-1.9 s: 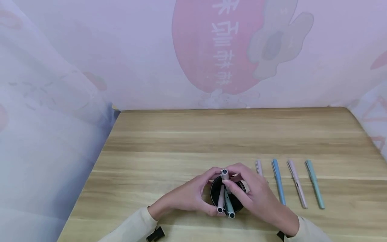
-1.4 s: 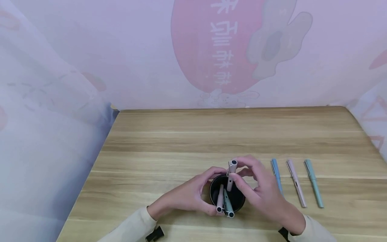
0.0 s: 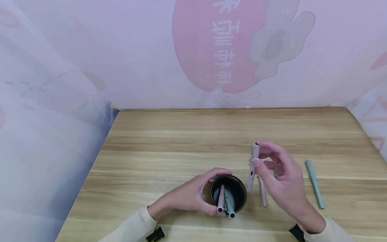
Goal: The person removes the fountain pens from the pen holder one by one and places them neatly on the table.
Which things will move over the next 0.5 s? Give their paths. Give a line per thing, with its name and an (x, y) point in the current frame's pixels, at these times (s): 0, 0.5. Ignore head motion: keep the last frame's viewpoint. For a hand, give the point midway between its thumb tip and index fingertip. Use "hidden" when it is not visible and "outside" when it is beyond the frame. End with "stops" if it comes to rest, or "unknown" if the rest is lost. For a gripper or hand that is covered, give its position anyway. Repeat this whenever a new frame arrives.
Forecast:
pale pinkish-gray fountain pen: (253, 167) (264, 169)
right hand: (248, 152) (259, 150)

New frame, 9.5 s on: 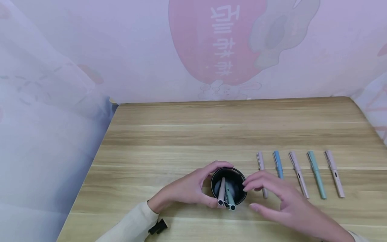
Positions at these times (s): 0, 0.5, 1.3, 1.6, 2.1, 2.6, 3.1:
green fountain pen: (230, 197) (230, 197) (230, 198) (232, 203) (237, 200) (242, 193) hidden
right hand: (240, 196) (230, 203) (225, 202) (226, 201) (230, 198) (236, 188) unknown

